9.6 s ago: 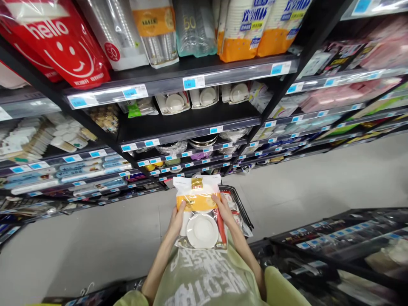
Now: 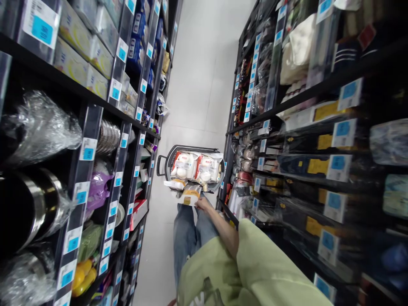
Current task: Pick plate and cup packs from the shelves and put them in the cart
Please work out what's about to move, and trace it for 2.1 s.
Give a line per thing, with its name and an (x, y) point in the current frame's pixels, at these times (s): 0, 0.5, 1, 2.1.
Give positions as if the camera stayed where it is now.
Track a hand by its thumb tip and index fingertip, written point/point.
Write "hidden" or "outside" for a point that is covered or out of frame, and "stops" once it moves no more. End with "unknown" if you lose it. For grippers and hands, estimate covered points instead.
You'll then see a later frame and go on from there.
pack of clear cups with orange band: hidden (182, 220) (162, 277) outside

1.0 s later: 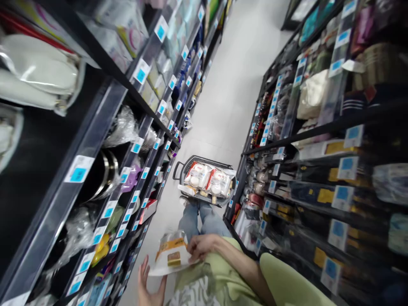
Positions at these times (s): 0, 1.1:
pack of clear cups with orange band: (171, 253) (154, 267)
left hand: (159, 275)/(137, 262) (132, 298)/(149, 259)

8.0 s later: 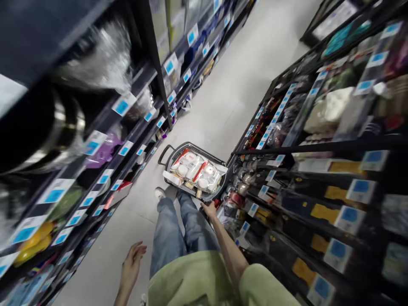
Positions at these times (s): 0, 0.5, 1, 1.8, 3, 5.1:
small clear toothpick jar: (199, 194) (201, 191) (189, 197) (164, 203) (170, 206) hidden
small clear toothpick jar: (189, 184) (189, 184) (189, 184) (188, 184) (181, 200) hidden
left hand: (142, 245)/(144, 244) (190, 242)/(193, 240) (178, 206)/(180, 193) (165, 206)/(168, 202) (179, 210)/(173, 202) outside
right hand: (202, 203)/(208, 201) (198, 192)/(201, 193) (187, 201)/(188, 197) (190, 185)/(192, 186) (177, 206)/(179, 195) unknown

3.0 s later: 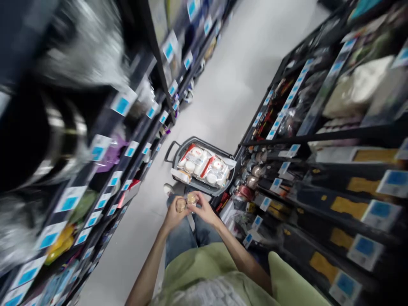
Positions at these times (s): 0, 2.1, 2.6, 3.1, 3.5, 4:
small clear toothpick jar: (181, 205) hidden outside hidden hidden hidden
small clear toothpick jar: (192, 199) hidden hidden outside outside outside
left hand: (191, 209)/(184, 201) outside unknown

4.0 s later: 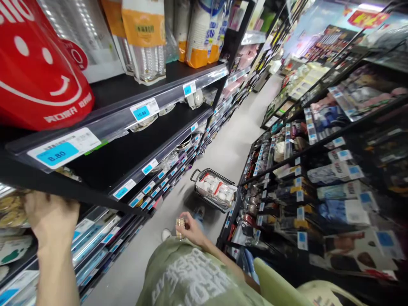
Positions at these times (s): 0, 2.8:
left hand: (74, 190)/(69, 185) (207, 189)/(210, 186)
right hand: (176, 229)/(179, 220) (240, 213)/(242, 213)

